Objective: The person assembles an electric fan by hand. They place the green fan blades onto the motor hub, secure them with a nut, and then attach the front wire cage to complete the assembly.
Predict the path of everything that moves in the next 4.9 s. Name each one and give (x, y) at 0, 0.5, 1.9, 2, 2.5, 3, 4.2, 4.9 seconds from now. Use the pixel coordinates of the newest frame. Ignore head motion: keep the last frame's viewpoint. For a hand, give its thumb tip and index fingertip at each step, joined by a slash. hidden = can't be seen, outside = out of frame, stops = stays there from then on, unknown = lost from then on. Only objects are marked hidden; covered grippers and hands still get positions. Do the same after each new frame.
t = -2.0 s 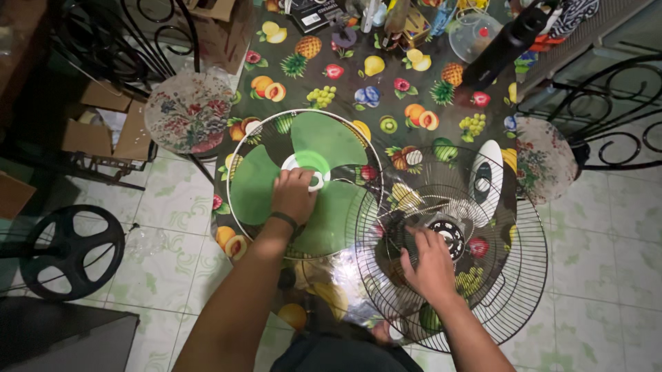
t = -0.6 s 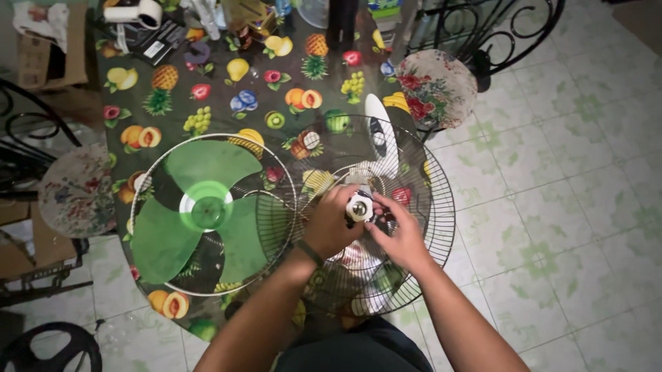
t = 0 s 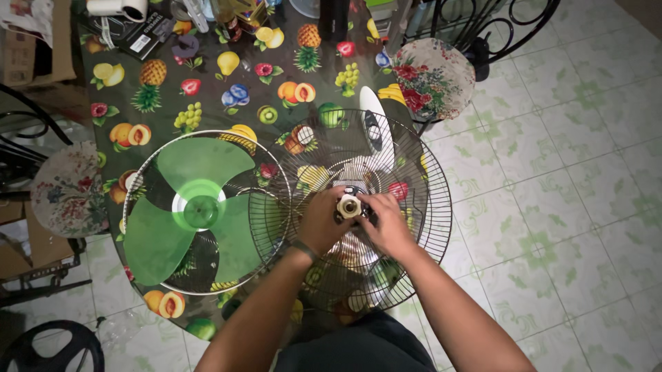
right hand: (361, 220)/(360, 195) (361, 218)/(361, 197) (350, 222)/(350, 192) (356, 220)/(348, 193) (360, 219)/(342, 196) (360, 219)/(343, 199) (352, 216)/(374, 209) (355, 229)/(353, 192)

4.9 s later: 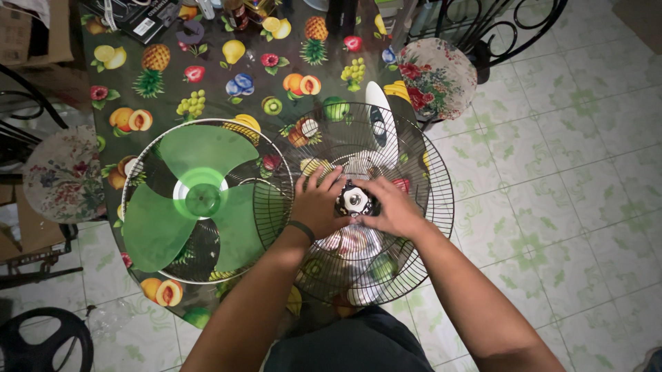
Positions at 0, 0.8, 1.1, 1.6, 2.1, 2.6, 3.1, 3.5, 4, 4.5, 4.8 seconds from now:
right hand: (359, 223)/(358, 186) (360, 215)/(359, 190) (364, 214)/(351, 187) (347, 212)/(367, 190) (345, 210)/(358, 190) (341, 201)/(363, 187) (359, 216)/(350, 189) (355, 214)/(358, 192) (345, 205)/(359, 191) (341, 201)/(362, 194) (342, 201)/(362, 191)

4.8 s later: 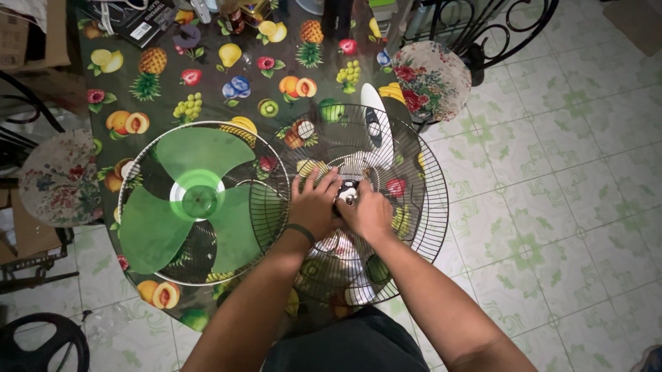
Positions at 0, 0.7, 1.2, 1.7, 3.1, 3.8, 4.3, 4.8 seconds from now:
left hand: (344, 224)/(338, 180) (345, 225)/(334, 180) (333, 225)/(324, 196) (344, 212)/(339, 200) (318, 217)/(317, 205) (213, 231)/(207, 223) (212, 238)/(206, 228) (180, 244)/(152, 230)
right hand: (340, 202)/(360, 192) (342, 212)/(360, 180) (358, 200)/(357, 187) (351, 205)/(350, 195) (351, 205)/(357, 194) (252, 243)/(242, 222) (209, 218)/(203, 189) (209, 217)/(200, 183)

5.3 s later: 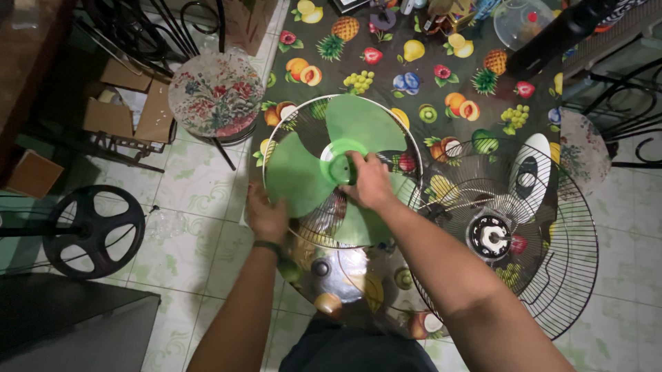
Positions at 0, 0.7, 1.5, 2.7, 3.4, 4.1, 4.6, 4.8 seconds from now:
green three-blade fan propeller: (343, 163) (321, 136) (531, 224) (606, 262) (612, 268) (553, 257) (515, 254) (504, 253)
left hand: (283, 198)/(258, 185) (220, 163)/(226, 155) (432, 177)/(438, 177) (542, 264)/(554, 229) (553, 266)/(558, 247) (483, 212)/(488, 195) (462, 228)/(457, 219) (479, 244)/(467, 231)
right hand: (342, 189)/(348, 151) (325, 165)/(339, 117) (499, 240)/(545, 203) (636, 286)/(599, 250) (659, 292)/(609, 252) (545, 281)/(576, 240) (510, 281)/(522, 240) (501, 279)/(514, 238)

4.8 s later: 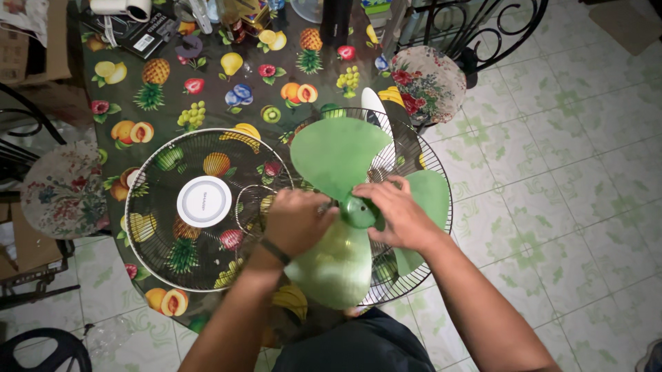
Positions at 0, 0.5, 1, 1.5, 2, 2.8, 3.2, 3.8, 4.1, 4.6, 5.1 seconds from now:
green three-blade fan propeller: (359, 209) (354, 207) (359, 210) (359, 201) (358, 199) (358, 203) (359, 198) (360, 199) (360, 200) (355, 197) (348, 179)
left hand: (336, 213)/(326, 205) (346, 211)/(334, 216) (353, 214)/(336, 209) (350, 205)/(338, 208) (349, 200)/(335, 202) (351, 207)/(336, 218) (353, 200)/(339, 206) (354, 204)/(336, 206) (354, 209)/(337, 212) (348, 203)/(335, 207) (335, 174)/(326, 193)
right hand: (370, 232)/(356, 194) (362, 231)/(350, 188) (412, 197)/(441, 171) (416, 187)/(443, 157) (411, 185)/(436, 157) (407, 185)/(429, 154) (415, 175)/(436, 144) (410, 177)/(430, 145) (410, 176)/(428, 143) (409, 176)/(430, 140) (410, 153)/(424, 121)

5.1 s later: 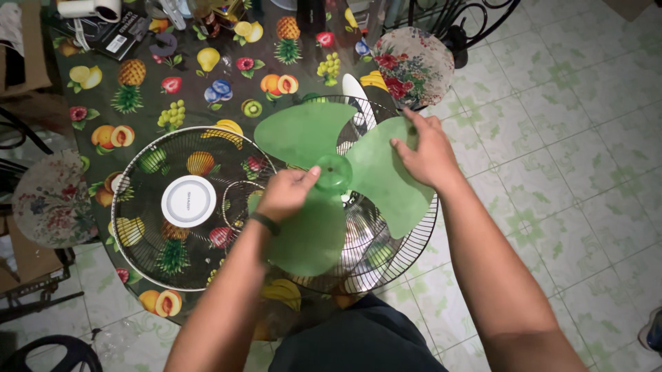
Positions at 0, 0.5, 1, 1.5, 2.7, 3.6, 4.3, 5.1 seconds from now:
green three-blade fan propeller: (332, 174) (340, 173) (343, 180) (343, 185) (346, 189) (340, 189) (328, 194) (328, 194)
left hand: (318, 170)/(312, 189) (330, 171)/(319, 190) (336, 184)/(323, 186) (336, 188)/(324, 199) (338, 194)/(325, 202) (326, 208)/(315, 209) (202, 235)/(206, 240) (208, 292)/(200, 291)
right hand: (394, 143)/(406, 109) (402, 145)/(412, 114) (406, 153)/(416, 120) (402, 161)/(411, 129) (350, 209)/(345, 171) (345, 207)/(342, 170) (314, 218)/(310, 184) (221, 315)/(204, 294)

